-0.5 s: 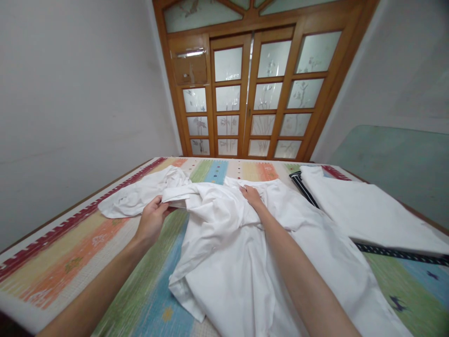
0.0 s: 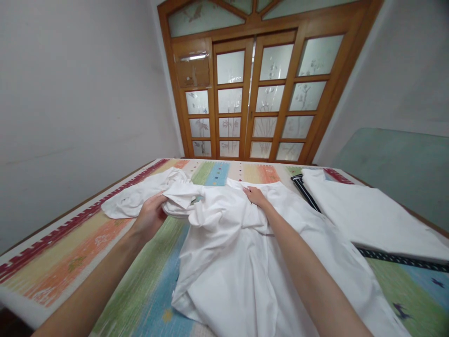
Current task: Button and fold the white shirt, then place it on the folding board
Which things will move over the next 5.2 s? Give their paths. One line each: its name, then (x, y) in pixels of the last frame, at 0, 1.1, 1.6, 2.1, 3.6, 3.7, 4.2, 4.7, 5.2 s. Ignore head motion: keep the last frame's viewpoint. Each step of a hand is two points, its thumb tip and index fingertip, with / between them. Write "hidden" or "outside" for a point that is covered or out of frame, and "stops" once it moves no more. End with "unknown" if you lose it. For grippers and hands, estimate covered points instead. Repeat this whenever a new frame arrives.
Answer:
white long-sleeved button-up shirt: (246, 255) (265, 263) (271, 269) (274, 269) (252, 244) (252, 243) (248, 252) (248, 252) (245, 248)
left hand: (173, 197)/(176, 196) (177, 213)/(173, 214) (175, 195)/(169, 199) (171, 153)/(169, 152) (159, 159)/(161, 155) (163, 159)/(165, 157) (156, 150)/(160, 154) (153, 194)/(160, 182) (183, 227)/(179, 218)
right hand: (243, 189)/(244, 195) (327, 265)/(332, 259) (376, 262)/(375, 265) (401, 235)/(401, 236) (294, 188)/(292, 183) (286, 188)/(284, 185) (241, 199)/(242, 199) (244, 192)/(246, 197) (244, 191)/(247, 191)

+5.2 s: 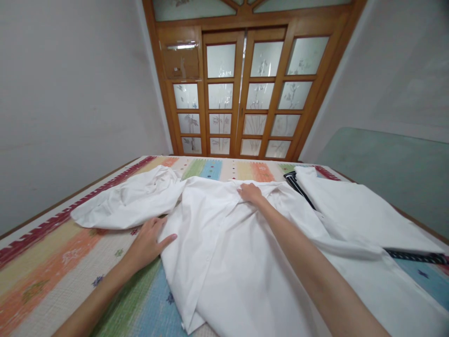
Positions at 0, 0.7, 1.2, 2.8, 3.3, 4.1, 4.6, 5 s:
white long-sleeved button-up shirt: (242, 251) (232, 240) (229, 244) hidden (252, 255) (251, 274) (236, 268) (231, 271)
left hand: (173, 234)/(168, 223) (155, 213)/(150, 221) (129, 235)/(149, 223) unknown
right hand: (238, 190)/(241, 189) (241, 184)/(241, 184) (242, 181)/(241, 180) (296, 221)/(290, 220) (414, 306)/(423, 305) (337, 224)/(325, 205) outside/(214, 320) outside

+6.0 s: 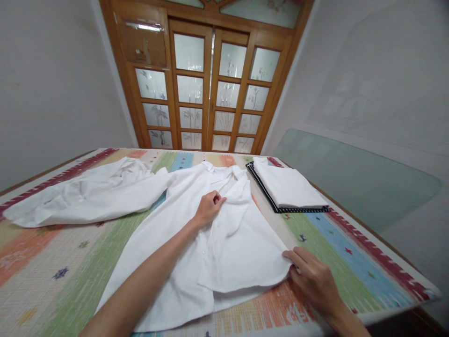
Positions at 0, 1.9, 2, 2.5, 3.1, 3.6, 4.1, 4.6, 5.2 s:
white long-sleeved button-up shirt: (207, 239) (209, 232) (212, 234) (209, 234) (206, 230) (199, 229) (197, 228) (198, 219) (200, 215)
left hand: (226, 199)/(220, 203) (218, 215)/(212, 218) (217, 214)/(210, 216) (214, 214)/(205, 215) (190, 180)/(191, 183) (169, 183)/(165, 185) (164, 177)/(160, 177) (152, 151)/(149, 150) (152, 159)/(148, 158)

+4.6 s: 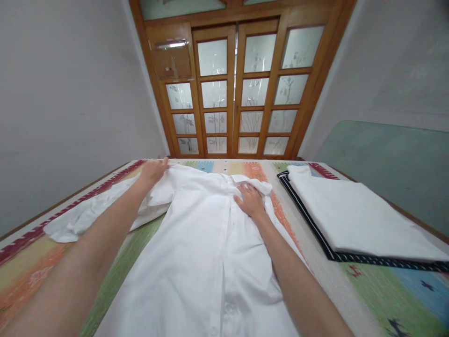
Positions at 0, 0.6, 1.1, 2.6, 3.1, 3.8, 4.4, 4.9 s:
white long-sleeved button-up shirt: (214, 245) (217, 239) (214, 240) (212, 288) (211, 288) (217, 291) (221, 276) (225, 263)
left hand: (166, 165)/(164, 164) (168, 172)/(165, 171) (167, 176)/(167, 175) (128, 290)/(135, 277) (122, 302)/(122, 298) (123, 298)/(118, 293) (237, 218)/(232, 211) (217, 211)/(222, 206)
right hand: (236, 196)/(238, 188) (234, 197)/(235, 189) (232, 193)/(232, 187) outside/(371, 333) outside outside outside (360, 307)/(338, 300)

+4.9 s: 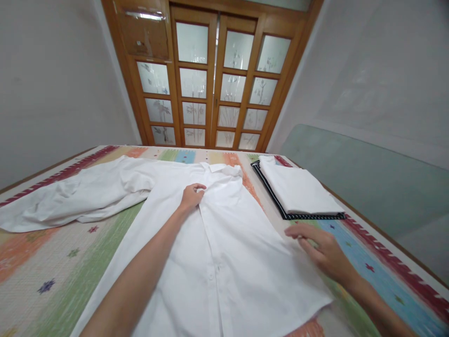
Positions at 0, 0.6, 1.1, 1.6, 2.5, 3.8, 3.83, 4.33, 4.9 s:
left hand: (202, 192)/(206, 189) (194, 189)/(198, 189) (195, 190)/(200, 187) (198, 192)/(203, 186) (203, 185)/(201, 193) (198, 185)/(198, 192) (199, 185)/(198, 192) (201, 188)/(204, 187) (203, 193)/(208, 185)
right hand: (298, 238)/(287, 238) (235, 183)/(233, 178) (244, 172)/(242, 172) unknown

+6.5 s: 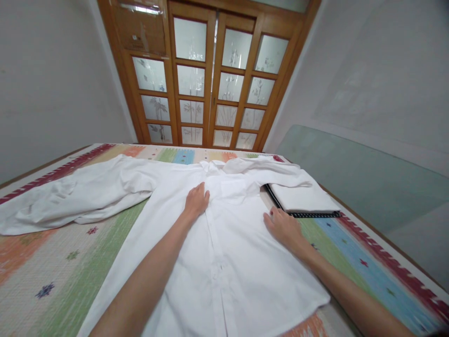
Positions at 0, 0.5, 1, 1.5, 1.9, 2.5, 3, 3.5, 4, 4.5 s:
white long-sleeved button-up shirt: (214, 234) (214, 237) (213, 231) (216, 230) (214, 234) (211, 236) (214, 230) (215, 239) (215, 241) (216, 245)
left hand: (207, 192)/(205, 184) (190, 188)/(185, 182) (176, 179)/(170, 176) (166, 178)/(160, 178) (195, 204)/(192, 193) (171, 267)/(173, 237) (160, 281)/(162, 246) (177, 294)/(183, 256) outside/(229, 314) outside
right hand: (266, 215)/(271, 217) (285, 242)/(292, 261) (301, 267)/(304, 266) (307, 270)/(311, 268) (242, 277)/(230, 253) (227, 192)/(226, 186) (231, 183)/(236, 177) (225, 203)/(225, 194) (224, 300)/(221, 281) outside/(237, 319)

